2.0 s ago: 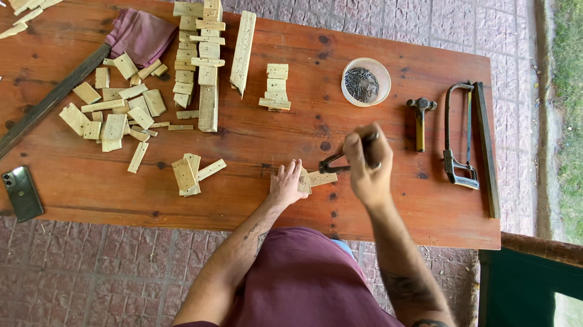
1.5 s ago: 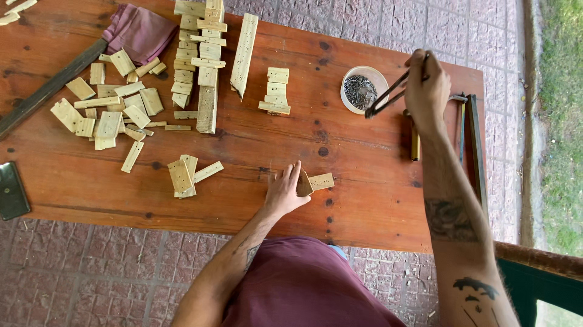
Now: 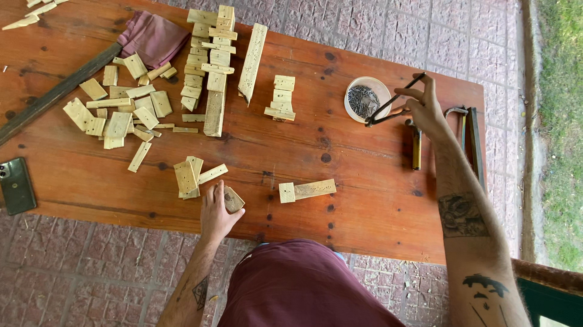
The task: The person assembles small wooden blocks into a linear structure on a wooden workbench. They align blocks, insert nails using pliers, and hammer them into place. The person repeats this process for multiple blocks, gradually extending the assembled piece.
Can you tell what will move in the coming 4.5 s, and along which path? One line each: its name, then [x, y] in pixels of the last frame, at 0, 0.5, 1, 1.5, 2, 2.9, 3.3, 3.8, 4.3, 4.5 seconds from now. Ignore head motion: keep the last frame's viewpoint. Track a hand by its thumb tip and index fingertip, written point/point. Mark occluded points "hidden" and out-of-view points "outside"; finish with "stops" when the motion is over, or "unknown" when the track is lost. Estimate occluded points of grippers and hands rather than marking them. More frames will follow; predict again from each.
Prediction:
black metal pincer pliers: [392, 105] [384, 135] [323, 187] [314, 191] [313, 193] [304, 190] [325, 195] [340, 203] stops
wooden strip with angled end: [312, 189] [312, 189] [316, 191] [311, 192] [307, 194] [330, 182] [311, 179] [295, 179] [286, 192] [285, 192]
small rectangular wooden block: [287, 193] [287, 193] [289, 193] [294, 195] [295, 195] [295, 196] [303, 201] [313, 209] [322, 200] [322, 200]
left hand: [243, 212]/[221, 180] [238, 217]/[222, 184] [292, 205]/[288, 180] [296, 205]/[294, 183] [299, 205]/[297, 181] [302, 203]/[299, 183] [304, 214]/[294, 204] [304, 214]/[316, 194] [317, 215]/[317, 191] [318, 214]/[317, 191]
right hand: [410, 106]/[412, 75] [398, 140]/[402, 108] [335, 197]/[332, 166] [323, 197]/[319, 171] [318, 179]/[317, 183] [310, 176]/[308, 195] [347, 176]/[330, 191] [362, 190]/[352, 194] [356, 195]/[352, 191] [361, 195]/[354, 192]

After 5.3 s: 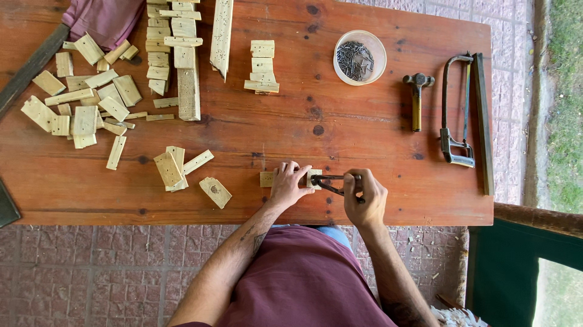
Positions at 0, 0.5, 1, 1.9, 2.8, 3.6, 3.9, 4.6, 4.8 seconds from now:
black metal pincer pliers: [334, 183] [333, 180] [370, 169] [364, 163] stops
wooden strip with angled end: [271, 179] [272, 179] [269, 179] [271, 184] [270, 183] [293, 184] [293, 184] [287, 185] [286, 186]
small rectangular wooden block: [314, 179] [314, 179] [314, 179] [314, 179] [311, 183] [328, 178] [303, 176] [137, 202] [110, 190]
short thin wooden slat: hidden hidden hidden hidden hidden [316, 170] [297, 169] [129, 204] [101, 194]
left hand: [312, 192]/[310, 168] [313, 190]/[310, 166] [304, 189]/[304, 170] [300, 160]/[299, 158] [293, 155]/[293, 142] [302, 151]/[304, 151] [306, 175]/[305, 173] [133, 203]/[125, 200] [111, 180]/[101, 189]
right hand: [350, 174]/[345, 178] [350, 166]/[340, 171] [404, 161]/[394, 163] [344, 188]/[340, 183] [305, 181]/[308, 177] [321, 166]/[323, 162] [300, 165]/[304, 160] [310, 190]/[313, 187] [309, 193]/[312, 190]

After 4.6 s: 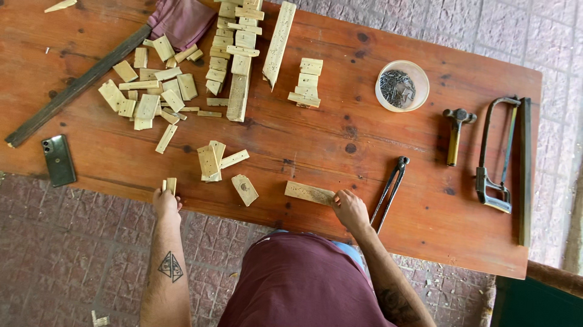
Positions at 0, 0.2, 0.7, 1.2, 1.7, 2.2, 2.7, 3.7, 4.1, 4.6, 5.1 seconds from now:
black metal pincer pliers: [391, 191] [391, 191] [391, 191] [391, 192] [393, 195] [328, 204] [330, 201] [336, 214] [367, 209] [372, 185] [414, 124]
wooden strip with angled end: [311, 193] [310, 194] [310, 193] [321, 198] [310, 184] [299, 165] [301, 166] [295, 176] [250, 137] [291, 185] [285, 188]
small rectangular wooden block: [171, 185] [151, 169] [111, 131] stops
short thin wooden slat: [164, 185] [144, 171] [112, 157] stops
left hand: [168, 185]/[161, 181] [154, 161]/[143, 167] [202, 151]/[178, 131] [309, 203]/[316, 190] [317, 198]/[304, 172] [303, 178]/[295, 163] [304, 180]/[299, 167] [294, 177]/[292, 169] [264, 151]/[248, 142] [300, 193]/[285, 177] [293, 198]/[279, 180]
right hand: [332, 203]/[335, 200] [331, 205]/[334, 203] [366, 205]/[370, 200] [374, 215]/[386, 214] [389, 203]/[386, 212] [340, 218]/[339, 236] [345, 213]/[350, 234] [342, 243]/[360, 254] [365, 236]/[380, 250] [370, 194]/[374, 203] [401, 132]/[400, 141]

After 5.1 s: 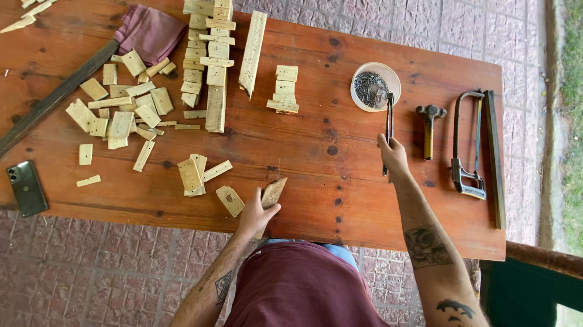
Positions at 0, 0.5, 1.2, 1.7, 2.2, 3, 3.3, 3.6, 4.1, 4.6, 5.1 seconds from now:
black metal pincer pliers: [389, 125] [401, 120] [352, 183] [347, 183] stops
wooden strip with angled end: [271, 197] [271, 199] [265, 202] [276, 185] [275, 190] [275, 190] [275, 190] [275, 190] [275, 190] [275, 190] [302, 182]
wooden block with dark knot: [230, 201] [230, 201] [230, 201] [230, 201] [230, 201] [230, 201] [230, 201] [230, 201] [226, 193] [194, 172] [194, 172]
pair of stacked flat wooden blocks: [191, 175] [191, 175] [191, 175] [191, 175] [191, 175] [187, 173] [188, 169] [166, 158] [167, 164] stops
narrow wooden slat with holes: [217, 171] [217, 171] [217, 171] [217, 171] [217, 171] [213, 168] [204, 172] [182, 162] [182, 169] stops
left hand: [280, 207]/[264, 190] [279, 208]/[264, 191] [274, 209]/[257, 203] [283, 192]/[268, 178] [219, 179]/[219, 160] [216, 175]/[211, 172] [207, 181]/[189, 161] [185, 170]/[166, 149] [239, 205]/[230, 191] [268, 189]/[257, 175] [291, 132]/[294, 117]
right hand: [378, 134]/[378, 142] [401, 142]/[408, 140] [349, 203]/[356, 203] [346, 212]/[352, 207] [326, 201]/[327, 197] [322, 203]/[322, 202] [323, 205]/[324, 204] [325, 206]/[325, 204] [322, 205]/[322, 203] [307, 207]/[307, 203] [286, 213]/[289, 198]

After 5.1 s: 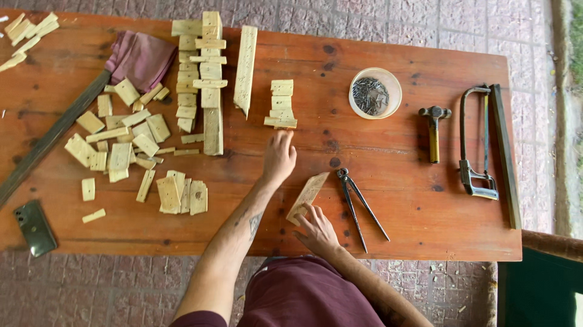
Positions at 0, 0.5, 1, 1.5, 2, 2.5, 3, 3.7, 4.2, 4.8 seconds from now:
wooden strip with angled end: [307, 197] [309, 166] [260, 92] [258, 84] stops
short assembly of nailed wooden blocks: [281, 104] [267, 139] [253, 200] [261, 200] [315, 206] [316, 205] [314, 199] [313, 207] [308, 209] [307, 208]
flat wooden block with nail holes: [282, 87] [267, 122] [255, 182] [273, 186] [334, 204] [335, 204] [332, 206] [328, 210] [322, 212] [323, 212]
left hand: [291, 148]/[293, 133] [280, 163]/[274, 149] [269, 226]/[257, 209] [262, 229]/[249, 199] [301, 228]/[306, 194] [310, 212]/[309, 196] [336, 213]/[331, 186] [328, 220]/[322, 193] [312, 225]/[316, 193] [312, 224]/[315, 194]
right hand: [293, 232]/[295, 216] [306, 196]/[301, 185] [264, 122]/[261, 108] [304, 150]/[308, 147] [352, 231]/[360, 226] [359, 223]/[366, 223] [327, 197]/[337, 197] [335, 199]/[336, 191] [322, 203]/[321, 198] [323, 204]/[323, 197]

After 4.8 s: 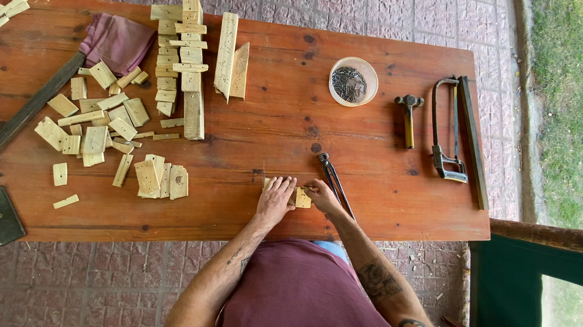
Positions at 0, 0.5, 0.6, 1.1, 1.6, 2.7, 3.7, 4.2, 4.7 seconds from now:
flat wooden block with nail holes: [303, 197] [303, 196] [305, 195] [303, 193] [305, 192] [297, 195] [273, 172] [158, 172] [161, 175]
left hand: [293, 209]/[295, 179] [293, 210]/[296, 176] [294, 210]/[297, 174] [293, 209]/[295, 179] [308, 204]/[301, 178] [303, 206]/[300, 180] [278, 183]/[264, 162] [168, 183]/[138, 167] [279, 211]/[279, 177]
right hand: [304, 189]/[303, 183] [309, 186]/[312, 178] [305, 185]/[312, 181] [304, 188]/[307, 182] [306, 188]/[309, 181] [297, 192]/[306, 193] [308, 168]/[309, 165] [282, 207]/[284, 180] [281, 207]/[283, 184]

